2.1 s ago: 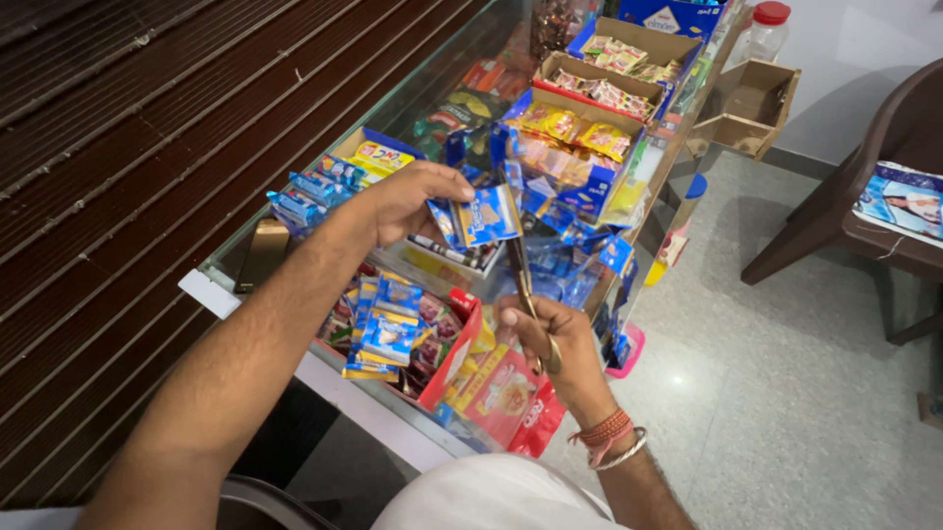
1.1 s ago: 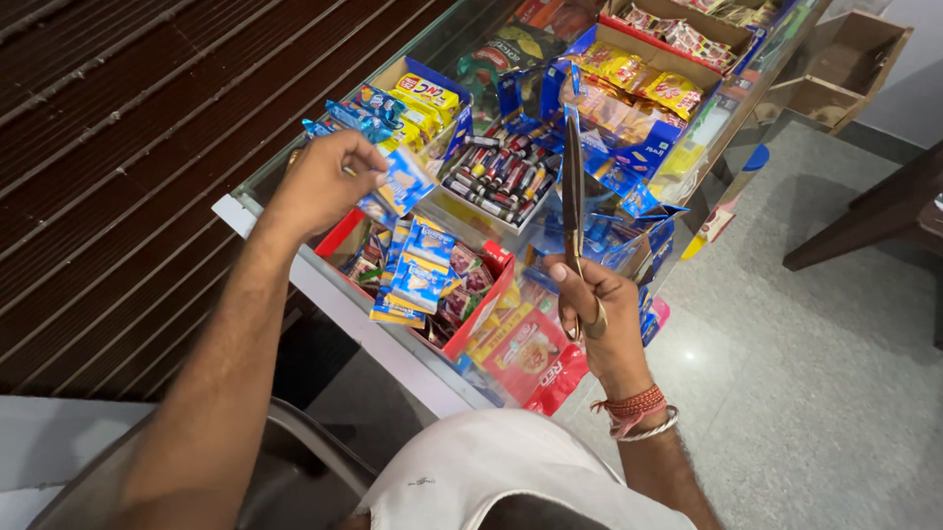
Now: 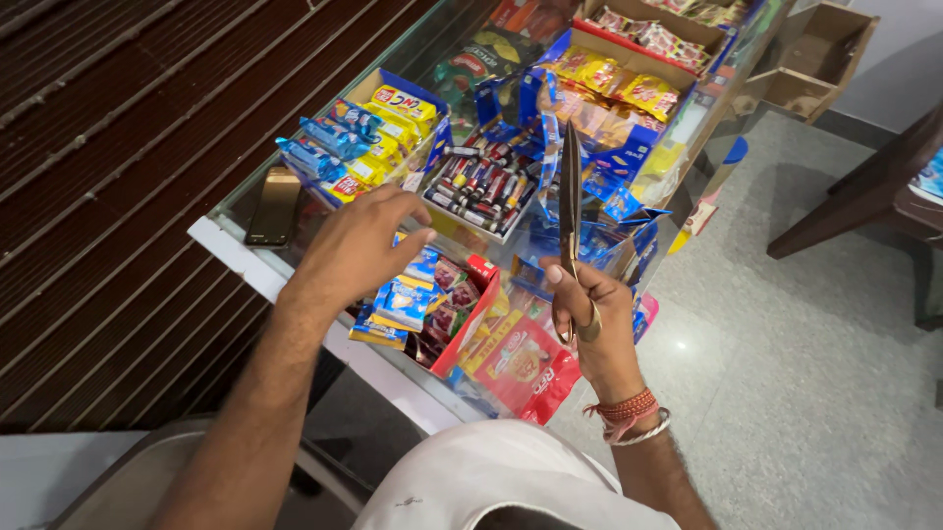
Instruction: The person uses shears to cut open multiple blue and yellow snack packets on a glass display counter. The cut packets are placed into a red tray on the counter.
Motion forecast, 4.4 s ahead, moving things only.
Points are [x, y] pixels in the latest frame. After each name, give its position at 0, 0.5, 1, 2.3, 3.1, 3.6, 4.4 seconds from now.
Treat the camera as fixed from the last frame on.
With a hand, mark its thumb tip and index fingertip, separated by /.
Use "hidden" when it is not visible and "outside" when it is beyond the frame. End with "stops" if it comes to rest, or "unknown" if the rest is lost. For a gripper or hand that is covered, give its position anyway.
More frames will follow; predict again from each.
brass-handled shears: [569, 236] [604, 234] [625, 235] [582, 243] [561, 258] [551, 262] [553, 252]
long strip of blue and yellow packets: [604, 184] [604, 184] [593, 191] [597, 137] [571, 167] [570, 163] [570, 153]
blue and yellow snack packet: hidden hidden hidden [492, 115] [459, 98] [453, 121] [457, 157]
left hand: [429, 236]/[419, 220] [560, 252]/[562, 217] [585, 265]/[561, 239] [479, 108]/[482, 107] [448, 79]/[451, 86] [440, 103]/[443, 102] [428, 143]/[461, 135]
right hand: [552, 271]/[541, 270] [583, 268]/[568, 267] [601, 269]/[583, 265] [559, 292]/[558, 277] [560, 307]/[533, 308] [558, 312]/[529, 307] [561, 307]/[530, 297]

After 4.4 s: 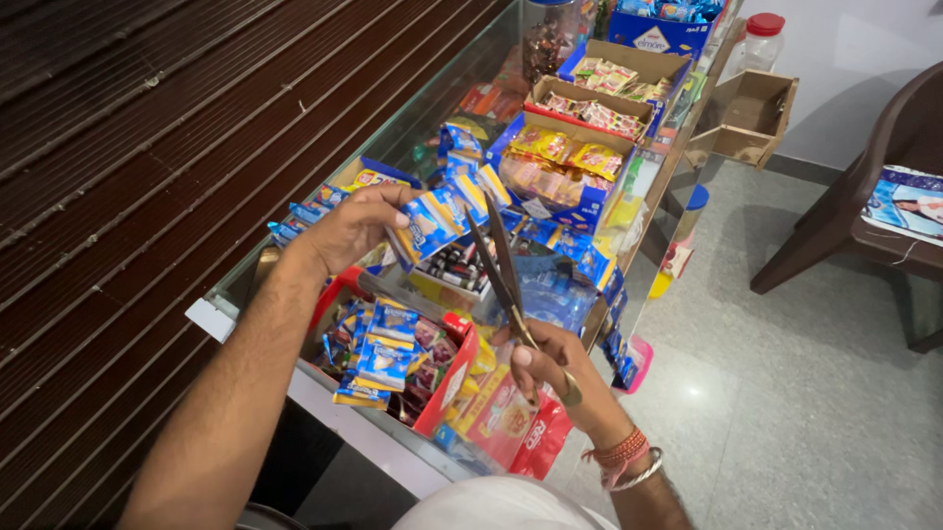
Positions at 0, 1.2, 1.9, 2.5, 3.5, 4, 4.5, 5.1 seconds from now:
brass-handled shears: [511, 303] [492, 307] [494, 304] [492, 305] [488, 305] [489, 305] [488, 307] [522, 302]
long strip of blue and yellow packets: [508, 218] [508, 215] [504, 212] [505, 216] [503, 212] [498, 213] [537, 248] [537, 248]
blue and yellow snack packet: [424, 228] [432, 258] [435, 257] [436, 261] [436, 261] [434, 263] [436, 265] [410, 252]
left hand: [397, 219]/[427, 210] [403, 247]/[424, 246] [407, 248]/[409, 243] [411, 253]/[413, 249] [408, 250]/[415, 242] [406, 254]/[410, 247] [406, 254]/[428, 255] [395, 244]/[401, 237]
right hand: [519, 352]/[497, 346] [494, 360]/[481, 350] [496, 352]/[478, 346] [491, 359]/[481, 347] [485, 365]/[482, 341] [484, 364]/[481, 341] [484, 366]/[481, 344] [512, 345]/[510, 331]

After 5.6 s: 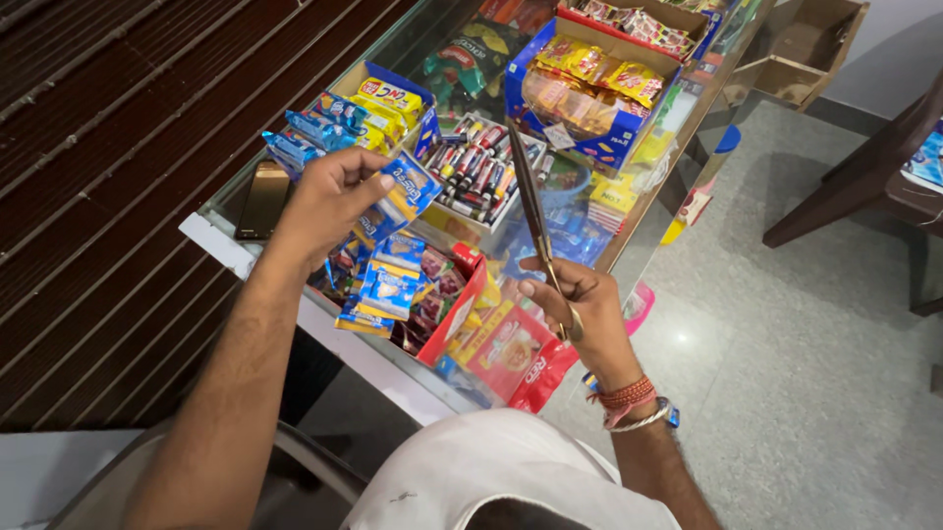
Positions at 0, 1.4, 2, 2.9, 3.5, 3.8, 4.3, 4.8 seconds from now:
brass-handled shears: [539, 236] [532, 238] [530, 243] [522, 238] [528, 227] [581, 263] [731, 348] [724, 338]
left hand: [391, 182]/[396, 170] [438, 316]/[422, 284] [421, 304]/[413, 280] [425, 296]/[409, 254] [432, 280]/[429, 243] [478, 281]/[483, 245] [605, 291]/[629, 254] [605, 270]/[607, 243]
right hand: [525, 286]/[523, 269] [517, 292]/[516, 273] [516, 299]/[515, 280] [511, 299]/[508, 279] [506, 284]/[508, 267] [548, 314]/[554, 296] [675, 368]/[678, 362] [676, 346]/[677, 346]

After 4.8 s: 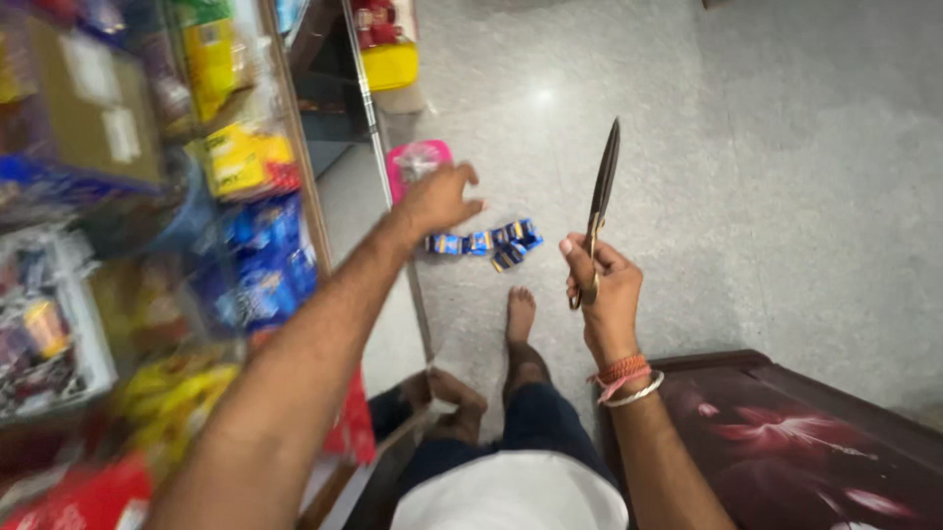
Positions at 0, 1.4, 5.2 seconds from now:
brass-handled shears: [597, 216] [529, 201] [564, 75]
long strip of blue and yellow packets: [489, 243] [348, 223] outside
left hand: [483, 206]/[473, 181] [395, 209]/[393, 188] outside
right hand: [565, 244]/[567, 242] [494, 256]/[500, 244] [499, 119]/[519, 110]

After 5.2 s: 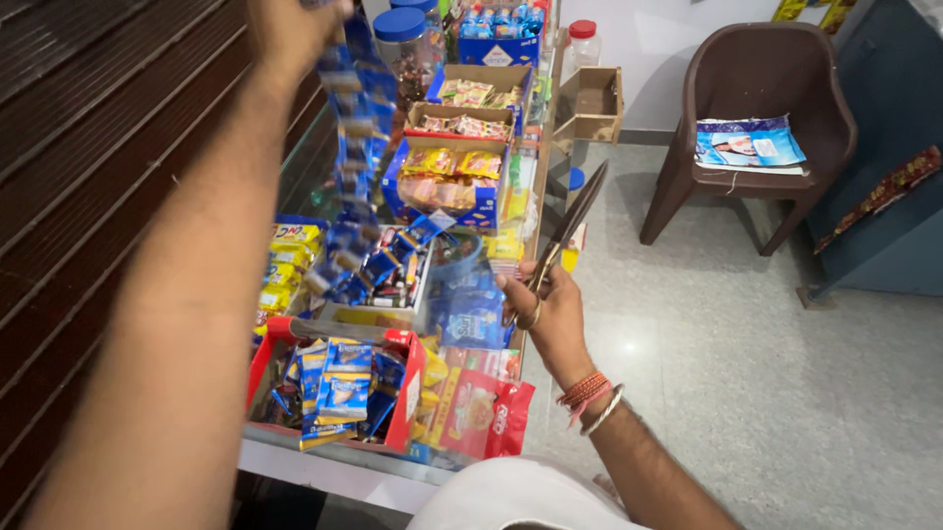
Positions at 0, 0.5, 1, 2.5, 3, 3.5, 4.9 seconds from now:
brass-handled shears: [554, 250] [564, 262] [521, 292] [423, 312] [353, 326] [328, 342] [334, 295]
long strip of blue and yellow packets: [358, 184] [367, 230] [369, 221] [358, 224] [345, 222] [341, 222] [355, 222]
left hand: [345, 12]/outside [387, 169]/[367, 139] [438, 251]/[430, 215] [281, 232]/[311, 221] [249, 255]/[293, 220] [232, 266]/[275, 226] [284, 284]/[333, 273]
right hand: [501, 280]/[521, 272] [511, 296]/[529, 285] [484, 325]/[498, 310] [406, 369]/[419, 347] [351, 372]/[364, 386] [331, 387]/[352, 405] [326, 336]/[350, 345]

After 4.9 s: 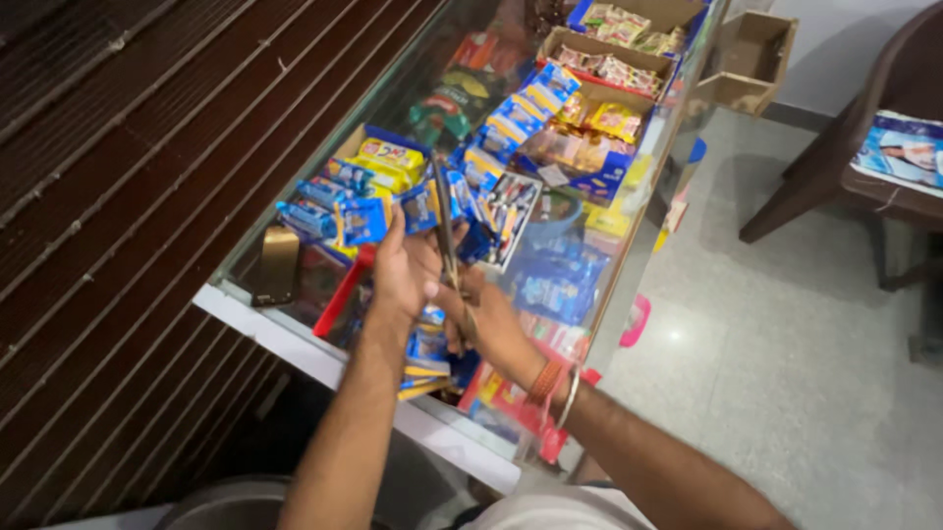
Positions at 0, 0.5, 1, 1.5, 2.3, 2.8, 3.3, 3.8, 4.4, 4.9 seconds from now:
brass-handled shears: [446, 247] [446, 238] [463, 243] [464, 239] [463, 237] [464, 240] stops
red cardboard tray: [405, 324] [405, 324] [450, 329] stops
left hand: [390, 214]/[440, 214] [401, 201]/[440, 192] [414, 194]/[442, 189] stops
right hand: [431, 291]/[447, 302] [427, 278]/[435, 295] [447, 285]/[459, 290] [457, 282]/[471, 301] [457, 279]/[466, 300] [457, 280]/[466, 299] [454, 285]/[461, 295] [458, 283]/[464, 297] [456, 288]/[455, 287] [455, 289]/[457, 289]

